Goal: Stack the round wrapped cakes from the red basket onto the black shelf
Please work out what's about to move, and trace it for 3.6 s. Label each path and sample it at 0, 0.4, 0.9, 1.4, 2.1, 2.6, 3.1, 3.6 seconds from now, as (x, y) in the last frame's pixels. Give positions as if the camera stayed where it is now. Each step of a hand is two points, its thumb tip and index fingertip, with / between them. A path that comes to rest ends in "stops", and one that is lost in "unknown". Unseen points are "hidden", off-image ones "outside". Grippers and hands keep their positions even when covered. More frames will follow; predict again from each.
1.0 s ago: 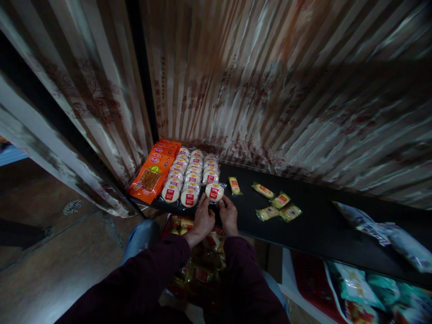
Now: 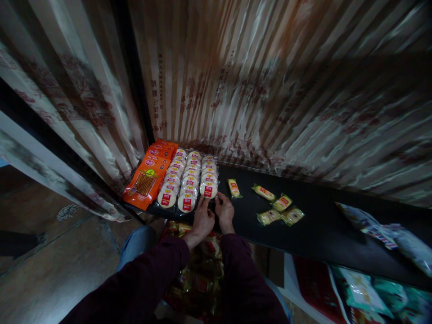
left hand: (210, 213)/(212, 197) (209, 213)/(211, 196) (209, 213)/(212, 195) (209, 212)/(212, 194) (209, 216)/(213, 202) (208, 223)/(214, 212) (202, 255)/(212, 248) (196, 259)/(204, 235)
right hand: (218, 198)/(216, 194) (216, 197)/(217, 192) (215, 197)/(216, 189) (215, 195)/(216, 186) (215, 200)/(217, 192) (217, 206)/(216, 199) (215, 245)/(210, 241) (212, 251)/(209, 236)

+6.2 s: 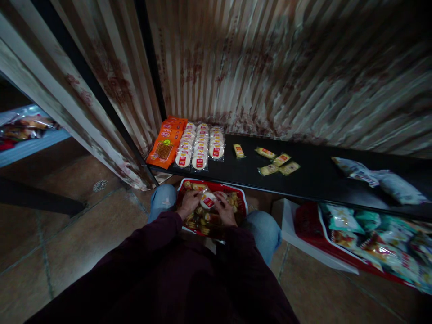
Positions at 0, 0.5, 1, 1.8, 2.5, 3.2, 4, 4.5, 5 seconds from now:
left hand: (201, 195)/(203, 197) (205, 194)/(203, 191) (206, 196)/(206, 193) (206, 195)/(204, 193) (213, 199)/(210, 194) (205, 202)/(205, 199) unknown

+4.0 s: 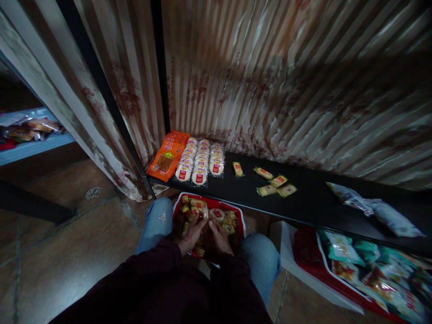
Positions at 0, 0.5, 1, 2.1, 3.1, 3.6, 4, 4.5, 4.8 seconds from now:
round white wrapped cake with red label: (205, 214) (206, 215) (206, 216) (213, 209) (220, 188) (221, 185) (221, 183) (221, 179) (221, 178)
right hand: (210, 222)/(206, 216) (209, 222)/(206, 215) (212, 221)/(211, 213) (216, 218)/(218, 209) (224, 194)/(223, 190) (224, 191)/(224, 188) (225, 189)/(224, 187) (225, 186)/(224, 184) (225, 184)/(224, 182)

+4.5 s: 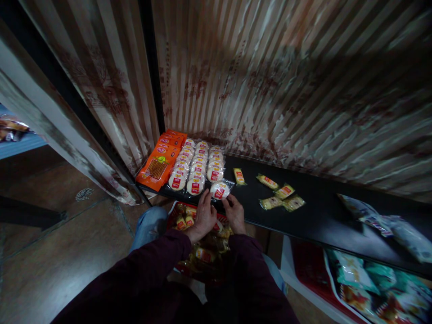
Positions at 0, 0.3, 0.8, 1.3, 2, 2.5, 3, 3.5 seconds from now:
round white wrapped cake with red label: (220, 190) (220, 189) (219, 185) (217, 184) stops
left hand: (210, 208)/(214, 193) (211, 207)/(214, 192) (213, 209)/(216, 191) (213, 208)/(218, 190) (213, 209)/(219, 192) (214, 209)/(219, 192) (214, 209)/(219, 193) (212, 214)/(219, 202)
right hand: (223, 198)/(223, 194) (223, 196)/(223, 192) (223, 192)/(222, 189) (221, 191)/(221, 187) (221, 190)/(221, 186) (221, 187)/(225, 182) (222, 186)/(224, 181) (224, 200)/(224, 195)

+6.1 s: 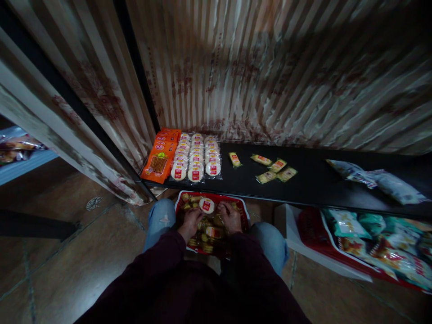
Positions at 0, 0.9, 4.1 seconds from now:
right hand: (221, 207)/(218, 203) (214, 216)/(215, 207) (215, 216)/(212, 210)

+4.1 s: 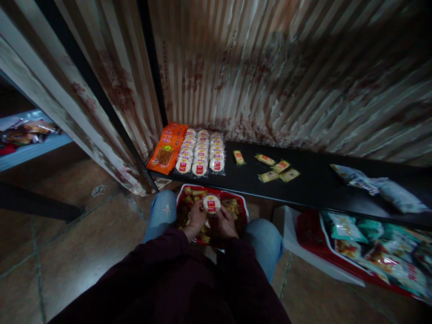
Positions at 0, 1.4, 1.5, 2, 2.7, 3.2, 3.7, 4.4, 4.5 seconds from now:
round white wrapped cake with red label: (211, 204) (214, 201) (214, 200) (217, 189) (220, 180) (220, 177) (220, 173) stops
left hand: (205, 210)/(205, 202) (206, 205)/(207, 196) (206, 204)/(207, 195) (208, 196)/(210, 188) (210, 190)/(212, 179) (211, 187)/(214, 175) (212, 184)/(214, 171) stops
right hand: (217, 208)/(214, 203) (219, 206)/(220, 199) (219, 205)/(220, 198) (222, 194)/(222, 188) (224, 184)/(225, 179) (225, 181)/(226, 177) (224, 176)/(225, 174) stops

